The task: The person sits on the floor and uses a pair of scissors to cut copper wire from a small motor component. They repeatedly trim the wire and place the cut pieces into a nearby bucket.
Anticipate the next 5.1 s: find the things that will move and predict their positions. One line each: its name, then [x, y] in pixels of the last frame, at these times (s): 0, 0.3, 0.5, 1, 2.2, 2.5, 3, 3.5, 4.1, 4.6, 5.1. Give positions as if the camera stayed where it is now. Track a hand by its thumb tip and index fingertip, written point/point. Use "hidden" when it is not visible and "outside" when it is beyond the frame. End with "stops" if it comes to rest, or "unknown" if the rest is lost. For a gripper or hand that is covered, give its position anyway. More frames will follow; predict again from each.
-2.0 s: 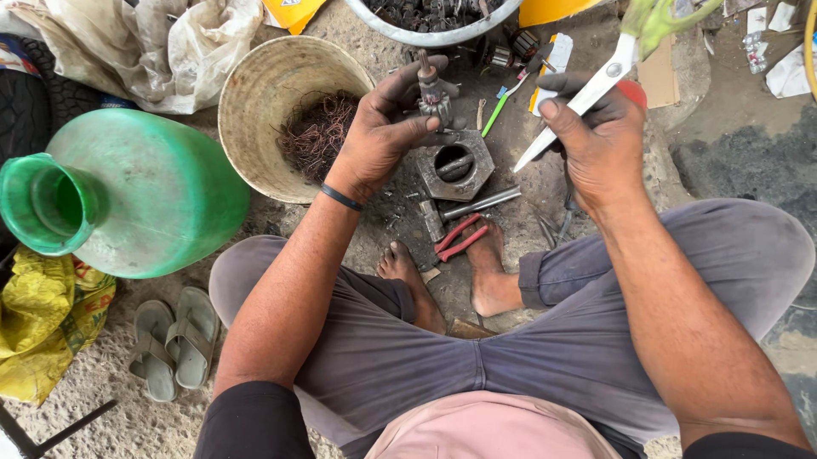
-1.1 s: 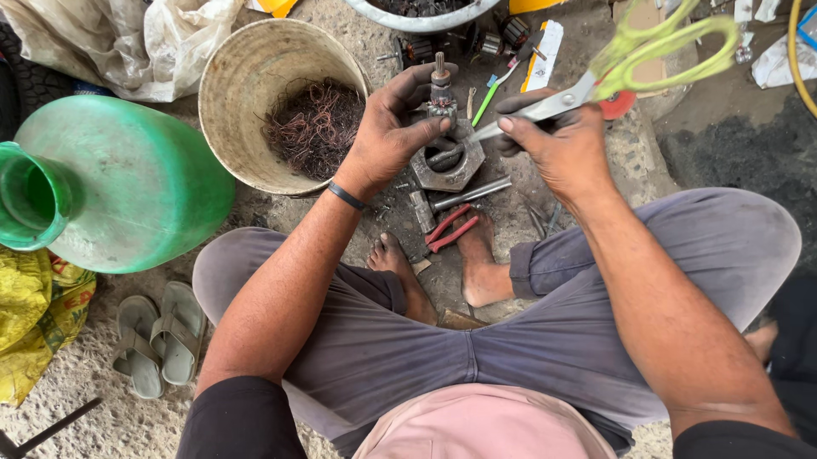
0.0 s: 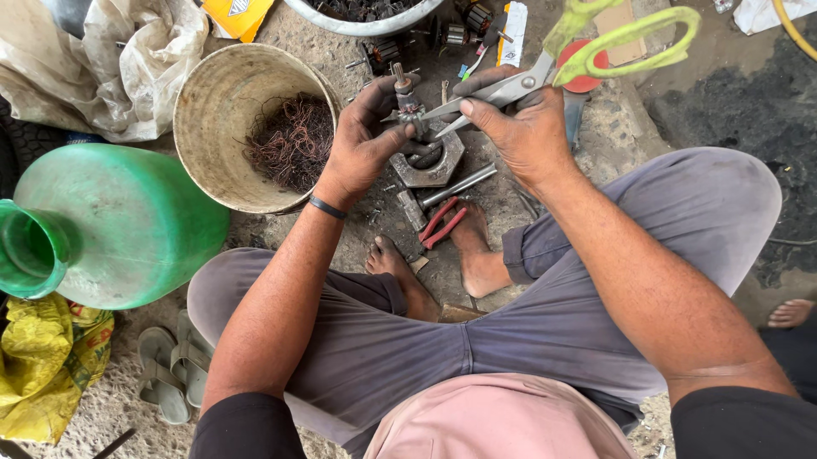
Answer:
green-handled scissors: [539, 77] [539, 76] [547, 74] [542, 75] [538, 73] [528, 72] [518, 66] [464, 78] [473, 72] [463, 73] [512, 62]
small motor armature: [410, 108] [412, 106] [412, 108] [417, 113] [419, 116] [429, 122] [420, 111] [415, 105] [401, 104] [395, 96] [423, 118]
left hand: [411, 130]/[411, 80] [421, 133]/[414, 83] [422, 134]/[412, 82] [430, 137]/[416, 82] [434, 142]/[417, 88] [438, 149]/[427, 91] [429, 135]/[420, 84] [424, 125]/[413, 82] [387, 106]/[397, 68] [402, 111]/[390, 58] [439, 149]/[423, 91]
right hand: [464, 106]/[466, 89] [467, 101]/[470, 85] [475, 97]/[476, 84] [481, 95]/[475, 86] [489, 91]/[480, 84] [495, 88]/[481, 84] [484, 100]/[475, 95] [445, 134]/[451, 129] [460, 129]/[466, 128] [449, 125]/[455, 114] [467, 102]/[474, 104]

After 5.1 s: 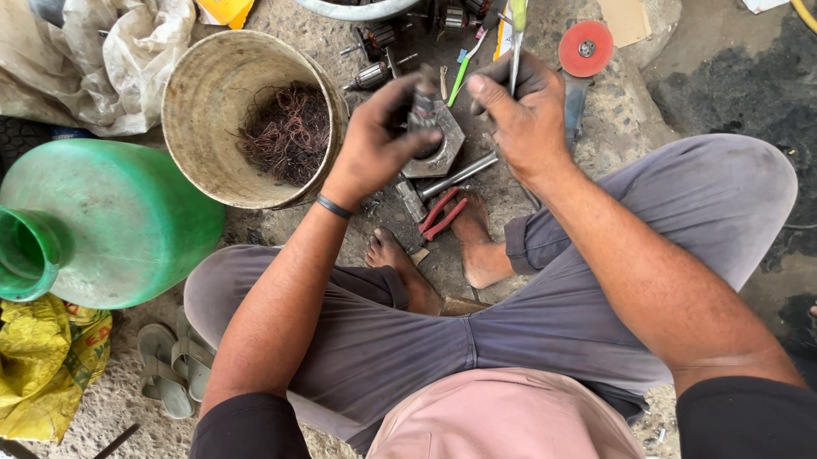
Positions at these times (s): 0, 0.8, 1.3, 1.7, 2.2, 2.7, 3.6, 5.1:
green-handled scissors: [517, 45] [521, 29] [565, 24] [577, 20] [439, 81] [426, 93] [493, 52] [477, 50]
small motor armature: [424, 105] [379, 82] [381, 99] [353, 81] [398, 91] [400, 98] [408, 87] [386, 70]
copper wire strand: [435, 103] [444, 101] [473, 96] [446, 89] hidden hidden hidden hidden
left hand: [440, 137]/[424, 77] [388, 92]/[388, 62] [417, 120]/[391, 79] [354, 72]/[353, 53] [422, 100]/[407, 68] [418, 98]/[408, 66] [423, 104]/[396, 75] [396, 90]/[383, 62]
right hand: [469, 87]/[476, 90] [490, 72]/[494, 76] [516, 37]/[529, 47] [531, 42]/[543, 53] [427, 132]/[434, 109] [446, 124]/[457, 118] [459, 91]/[462, 92] [446, 112]/[455, 109]

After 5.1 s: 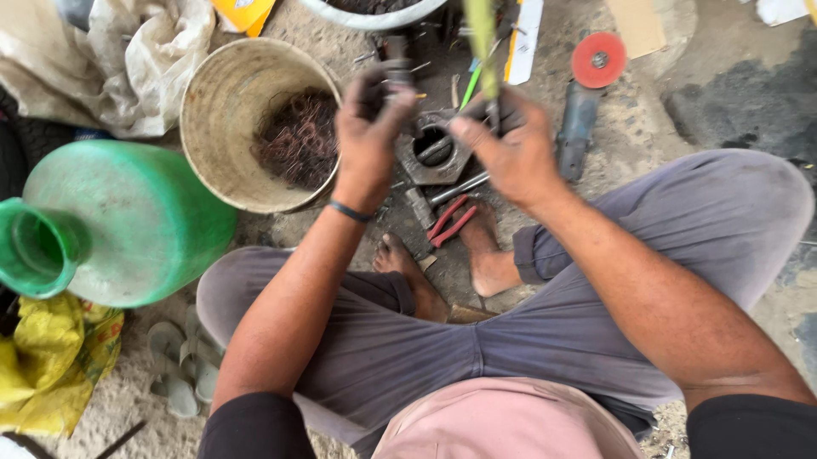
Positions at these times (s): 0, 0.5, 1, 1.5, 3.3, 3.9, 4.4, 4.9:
green-handled scissors: [486, 64] [559, 51] [536, 70] [560, 62] [358, 115] [416, 103] [404, 104] [395, 130]
small motor armature: [397, 83] [403, 91] [347, 94] [312, 93] hidden [311, 141] [362, 194] [351, 164]
copper wire strand: hidden [459, 88] [434, 101] [434, 92] hidden hidden hidden hidden
left hand: [406, 102]/[394, 75] [395, 101]/[403, 86] [344, 78]/[339, 64] [311, 67]/[315, 66] unknown
right hand: [455, 124]/[464, 121] [511, 82]/[523, 86] [489, 107]/[501, 110] [508, 93]/[525, 98] [371, 160]/[373, 135] [399, 131]/[417, 122] [393, 139]/[413, 124] [382, 161]/[409, 138]

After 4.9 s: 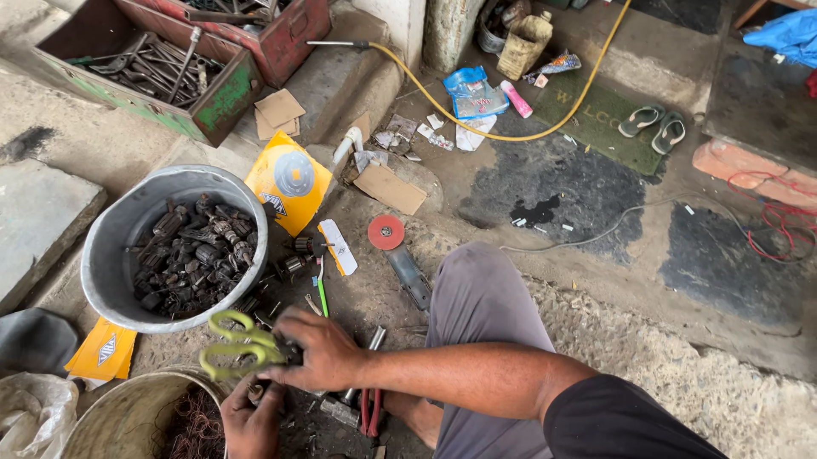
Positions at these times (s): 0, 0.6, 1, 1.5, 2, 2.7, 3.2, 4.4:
green-handled scissors: [266, 348] [270, 332] [261, 344] [310, 320] [380, 259] [319, 275] [351, 235] [338, 268]
small motor armature: [259, 391] [244, 380] [250, 370] [233, 397] [250, 399] [270, 401] [234, 378] [272, 335]
left hand: [276, 381]/[275, 363] [265, 374]/[264, 356] [275, 360]/[270, 349] [243, 398]/[232, 401] [293, 417]/[282, 411] [290, 398]/[271, 377] [263, 370]/[236, 344] [299, 345]/[265, 327]
right hand: [268, 377]/[281, 345] [276, 366]/[286, 343] [286, 366]/[275, 346] [322, 352]/[317, 332] [358, 286]/[347, 281] [303, 319]/[298, 314] [325, 290]/[325, 271] [310, 301]/[305, 295]

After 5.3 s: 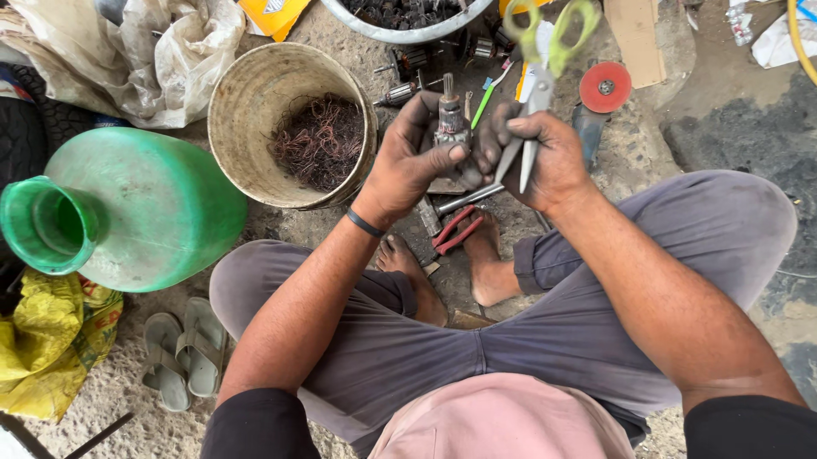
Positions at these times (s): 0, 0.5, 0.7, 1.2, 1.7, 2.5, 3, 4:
green-handled scissors: [543, 87] [518, 81] [513, 89] [478, 104] [484, 104] [502, 102] [635, 67] [591, 98]
left hand: [466, 153]/[456, 113] [442, 120]/[455, 91] [443, 120]/[458, 97] [436, 113]/[440, 105] [441, 113]/[429, 108] [453, 126]/[442, 108] [447, 140]/[442, 97] [455, 158]/[452, 104]
right hand: [519, 120]/[506, 132] [482, 134]/[477, 125] [475, 138]/[481, 130] [467, 166]/[476, 165] [476, 160]/[485, 159] [477, 145]/[488, 139] [568, 86]/[559, 76] [512, 126]/[516, 101]

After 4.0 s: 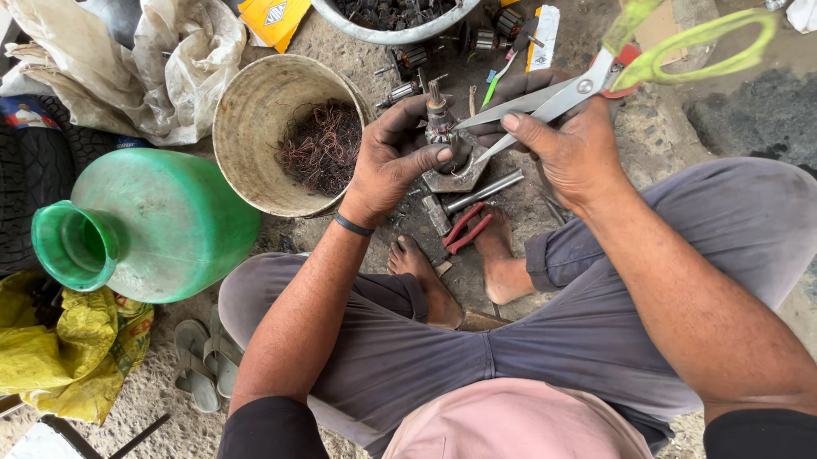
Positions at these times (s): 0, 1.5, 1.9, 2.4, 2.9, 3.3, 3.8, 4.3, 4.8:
green-handled scissors: [590, 84] [575, 90] [553, 92] [543, 82] [504, 107] [522, 88] [561, 86] [576, 86] [568, 80]
small motor armature: [439, 122] [444, 131] [457, 143] [441, 119] [419, 99] [422, 107] [426, 114] [431, 112] [433, 114]
left hand: [449, 157]/[443, 100] [459, 159]/[447, 107] [459, 179]/[458, 122] [448, 146]/[444, 104] [427, 122]/[420, 91] [422, 122]/[422, 90] [428, 128]/[425, 95] [431, 125]/[429, 95] [430, 124]/[432, 102]
right hand: [506, 120]/[510, 93] [500, 120]/[503, 110] [514, 120]/[504, 110] [518, 136]/[508, 123] [477, 163]/[450, 153] [485, 142]/[474, 141] [498, 117]/[497, 102] [499, 108]/[503, 98] [503, 101]/[505, 88]

